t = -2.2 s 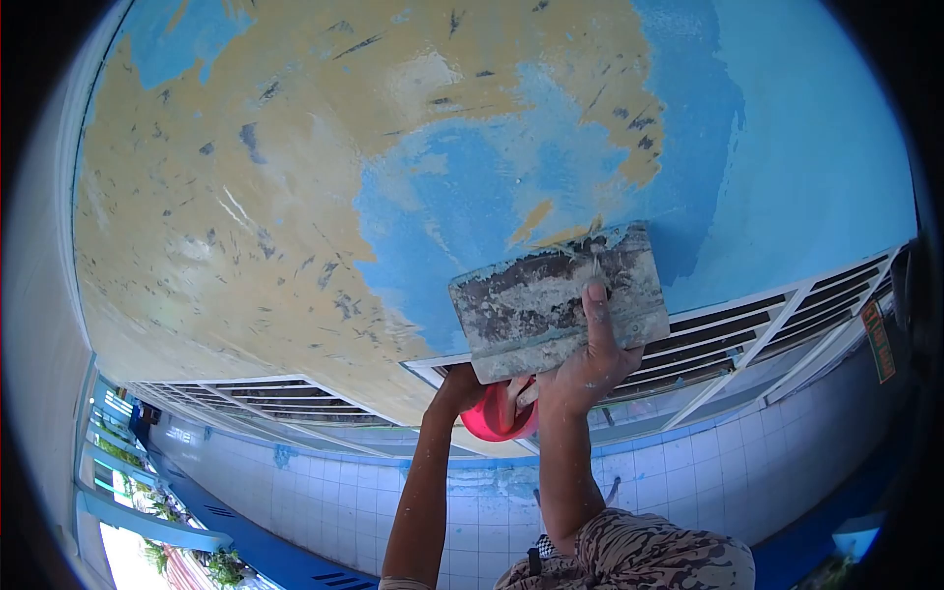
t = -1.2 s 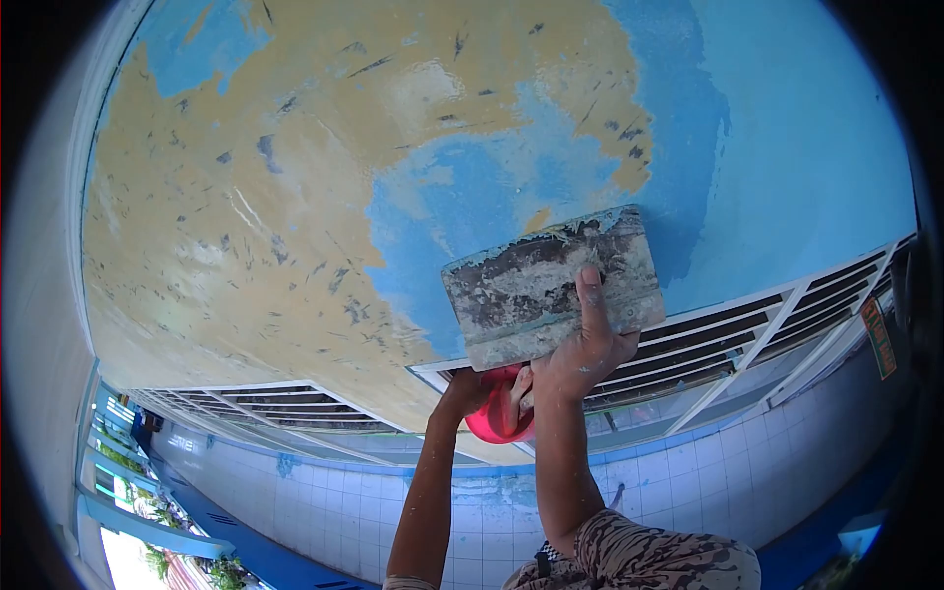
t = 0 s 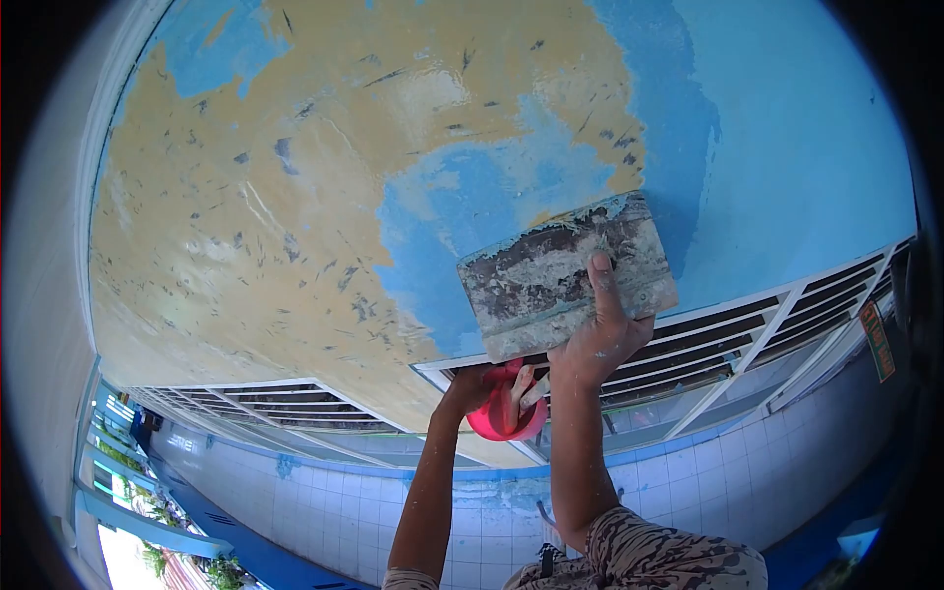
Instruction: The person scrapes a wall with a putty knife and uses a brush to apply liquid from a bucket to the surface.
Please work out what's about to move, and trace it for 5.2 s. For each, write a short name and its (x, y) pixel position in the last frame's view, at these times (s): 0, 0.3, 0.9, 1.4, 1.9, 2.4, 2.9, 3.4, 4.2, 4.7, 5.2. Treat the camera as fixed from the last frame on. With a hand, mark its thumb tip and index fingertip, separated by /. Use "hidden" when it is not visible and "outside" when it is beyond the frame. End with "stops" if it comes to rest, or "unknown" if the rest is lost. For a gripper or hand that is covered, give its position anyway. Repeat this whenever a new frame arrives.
wide metal putty knife: (566, 276) (571, 278) (596, 291) (592, 250) (598, 282) (588, 281) (567, 261) (570, 296) (538, 273) (536, 308) (505, 308)
right hand: (594, 256)/(628, 245) (602, 250)/(637, 234) (625, 271)/(655, 257) (627, 244)/(659, 231) (622, 265)/(650, 248) (613, 259)/(645, 242) (593, 250)/(625, 235) (584, 269)/(616, 249) (554, 260)/(589, 242) (548, 288)/(581, 273) (515, 293)/(552, 275)

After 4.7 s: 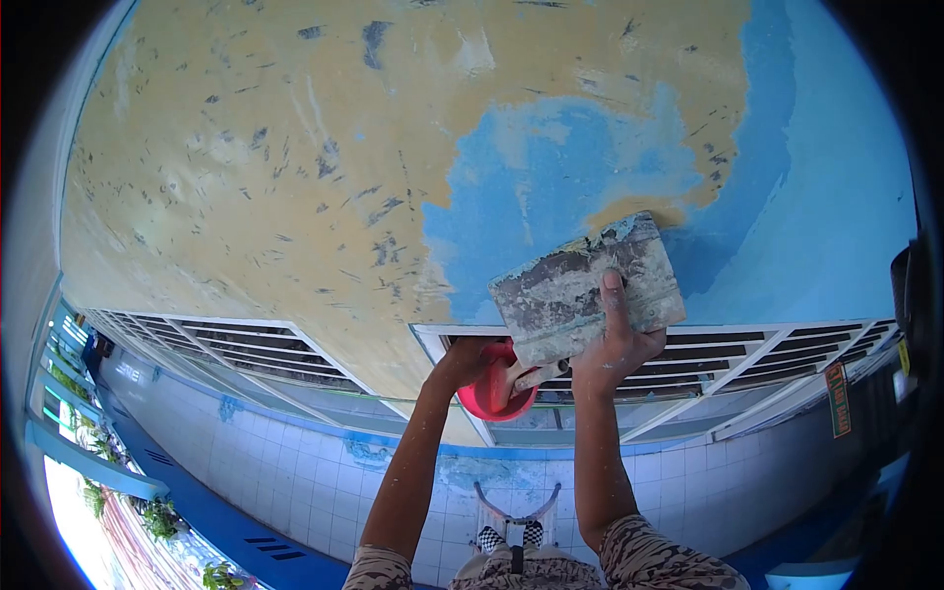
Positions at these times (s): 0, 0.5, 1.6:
wide metal putty knife: (587, 291) (557, 283) (550, 289)
right hand: (609, 273)/(635, 266) (578, 270)/(609, 261) (567, 284)/(595, 274)

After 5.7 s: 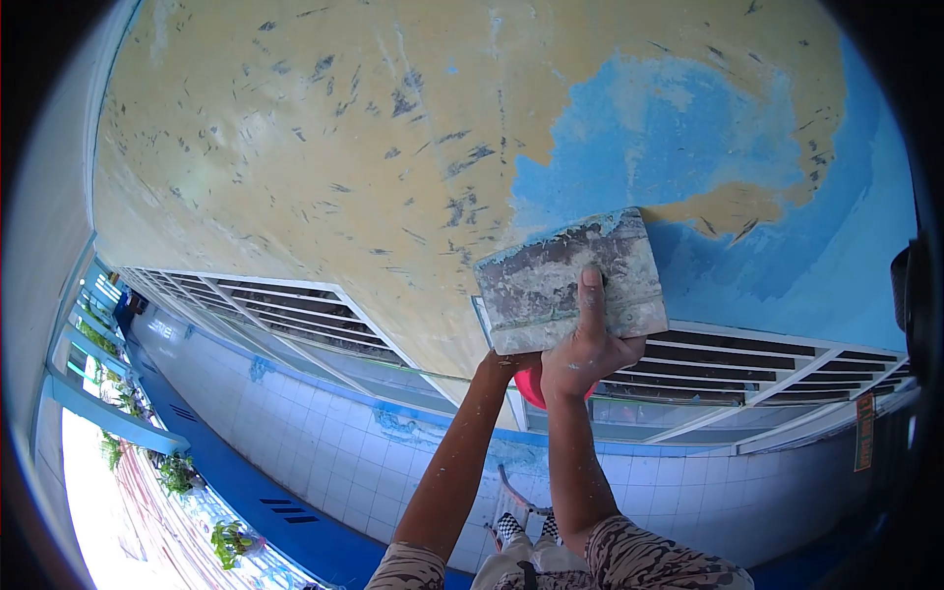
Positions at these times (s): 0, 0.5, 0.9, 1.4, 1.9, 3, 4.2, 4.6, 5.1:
wide metal putty knife: (571, 282) (563, 247) (603, 269) (656, 260) (669, 266) (708, 506) (642, 508) (672, 482) (832, 284)
right hand: (585, 274)/(610, 266) (589, 250)/(614, 243) (630, 251)/(656, 242) (683, 249)/(711, 241) (698, 238)/(720, 229) (734, 488)/(741, 468) (658, 496)/(663, 484) (692, 466)/(707, 448) (854, 253)/(873, 243)

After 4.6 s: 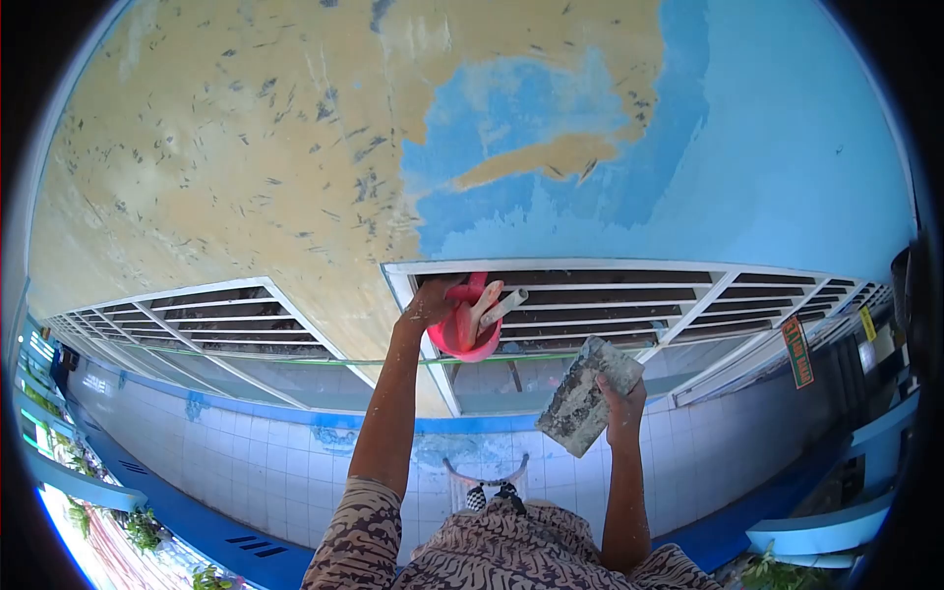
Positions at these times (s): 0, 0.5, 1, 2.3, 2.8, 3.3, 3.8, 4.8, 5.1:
wide metal putty knife: (588, 395) (662, 184) (642, 166) (675, 131) (667, 103) (663, 115) (660, 128) (657, 155) (679, 143)
right hand: (601, 375)/(613, 361) (673, 155)/(699, 148) (643, 133)/(675, 132) (636, 106)/(672, 89) (633, 108)/(664, 66) (638, 119)/(668, 72) (635, 126)/(667, 93) (651, 140)/(671, 117) (655, 138)/(684, 116)

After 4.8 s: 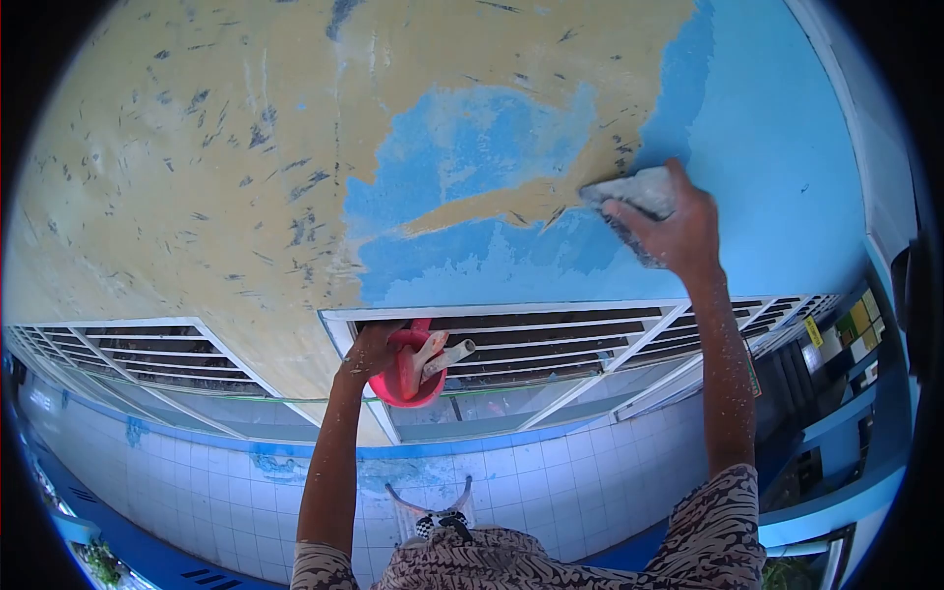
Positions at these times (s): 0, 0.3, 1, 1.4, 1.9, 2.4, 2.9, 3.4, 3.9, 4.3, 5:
wide metal putty knife: (634, 206) (660, 196) (620, 171) (638, 171) (603, 198) (644, 174) (632, 171) (586, 191) (626, 161) (592, 187) (602, 179)
right hand: (631, 191)/(654, 167) (636, 189)/(668, 166) (606, 151)/(636, 112) (623, 161)/(656, 116) (598, 178)/(625, 147) (597, 159)/(624, 132) (614, 159)/(651, 125) (572, 168)/(595, 133) (588, 145)/(625, 117) (561, 173)/(599, 142) (574, 172)/(612, 137)

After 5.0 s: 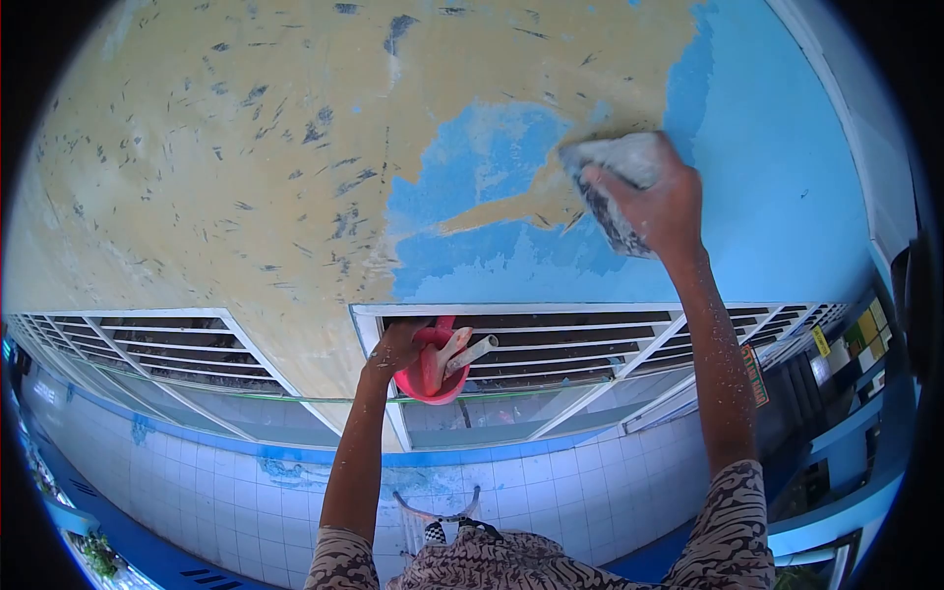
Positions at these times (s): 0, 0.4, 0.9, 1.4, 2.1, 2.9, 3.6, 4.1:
wide metal putty knife: (617, 184) (635, 167) (596, 188) (589, 201) (595, 195) (571, 222) (584, 210) (524, 232)
right hand: (593, 178)/(625, 148) (602, 136)/(627, 125) (574, 170)/(596, 146) (591, 156)/(619, 137) (580, 156)/(609, 146) (568, 172)/(604, 162) (556, 177)/(591, 166) (512, 205)/(554, 184)

